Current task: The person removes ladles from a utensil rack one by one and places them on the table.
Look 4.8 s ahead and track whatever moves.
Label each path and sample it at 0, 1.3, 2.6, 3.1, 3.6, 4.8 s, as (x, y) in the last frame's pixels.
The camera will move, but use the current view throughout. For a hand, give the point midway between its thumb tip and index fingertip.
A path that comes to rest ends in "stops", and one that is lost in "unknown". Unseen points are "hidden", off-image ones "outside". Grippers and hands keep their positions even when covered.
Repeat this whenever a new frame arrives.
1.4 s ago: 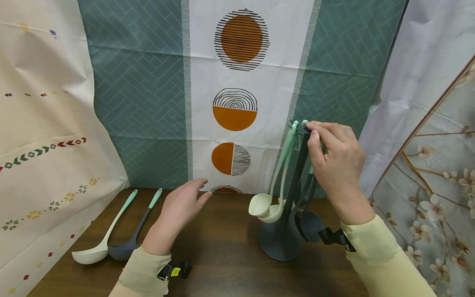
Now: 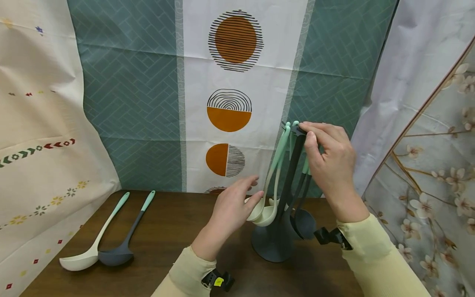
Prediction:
cream ladle with mint handle: (269, 176) (268, 177) (268, 179) (267, 179) (265, 179) (259, 176)
left hand: (260, 186) (265, 195) (264, 199) (263, 198) (262, 197) (255, 193)

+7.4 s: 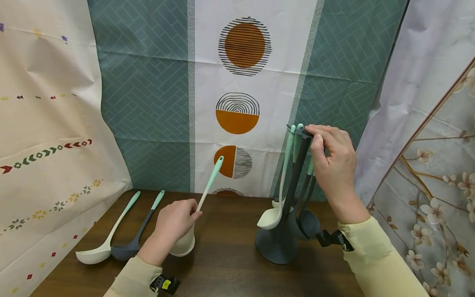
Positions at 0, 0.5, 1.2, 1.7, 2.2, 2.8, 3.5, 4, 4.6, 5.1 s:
cream ladle with mint handle: (200, 205) (191, 207) (182, 212) (178, 215) (174, 218) (170, 221) (168, 222) stops
left hand: (196, 216) (186, 218) (178, 222) (174, 224) (171, 226) (167, 228) (165, 229) (166, 230) (166, 226) (176, 213)

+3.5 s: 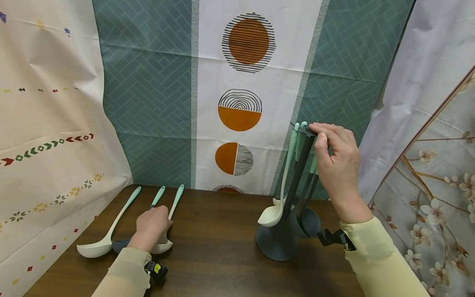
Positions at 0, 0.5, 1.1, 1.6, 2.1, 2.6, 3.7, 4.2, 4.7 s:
left hand: (166, 225) (166, 225) (166, 222) (177, 209) (210, 195) (243, 189) (274, 192) (276, 196) (277, 201)

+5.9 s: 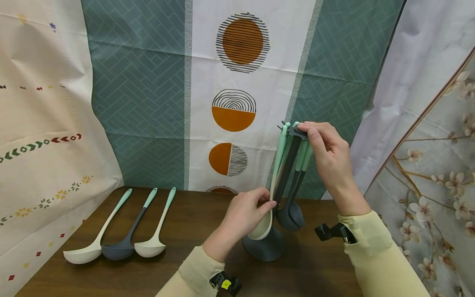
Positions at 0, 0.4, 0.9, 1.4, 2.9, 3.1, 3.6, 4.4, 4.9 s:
cream ladle with mint handle: (273, 182) (270, 182) (268, 180) (265, 179) (260, 175) (258, 175) (255, 174) (241, 180) (223, 187)
left hand: (271, 205) (268, 204) (266, 203) (265, 201) (260, 198) (259, 198) (256, 196) (240, 199) (220, 204)
right hand: (302, 128) (295, 130) (296, 129) (299, 128) (297, 124) (292, 126) (299, 125) (303, 125) (304, 125)

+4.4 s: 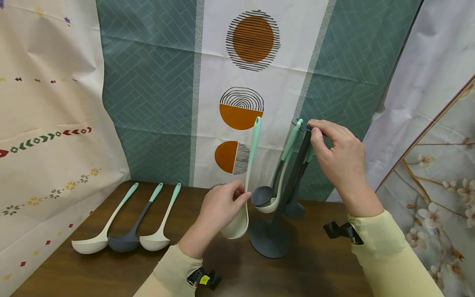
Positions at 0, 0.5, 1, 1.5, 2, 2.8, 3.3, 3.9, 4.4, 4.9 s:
cream ladle with mint handle: (247, 179) (230, 186) (216, 193) (207, 199) (200, 204) (199, 212) (190, 214) (185, 216) stops
left hand: (245, 197) (226, 202) (213, 205) (201, 211) (194, 214) (194, 218) (184, 221) (181, 224) stops

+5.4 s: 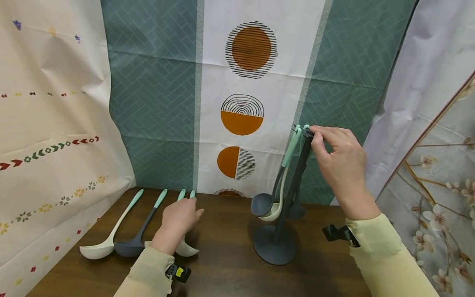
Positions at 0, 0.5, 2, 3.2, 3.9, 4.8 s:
dark gray ladle with mint handle: (279, 174) (279, 174) (272, 178) (270, 179) (265, 178) (262, 177)
dark gray utensil rack: (288, 199) (288, 199) (281, 198) (279, 198) (278, 197) (286, 198)
left hand: (196, 211) (220, 203) (269, 191) (266, 196) (263, 197) (261, 197)
right hand: (314, 131) (314, 130) (309, 129) (298, 129) (304, 128) (312, 129)

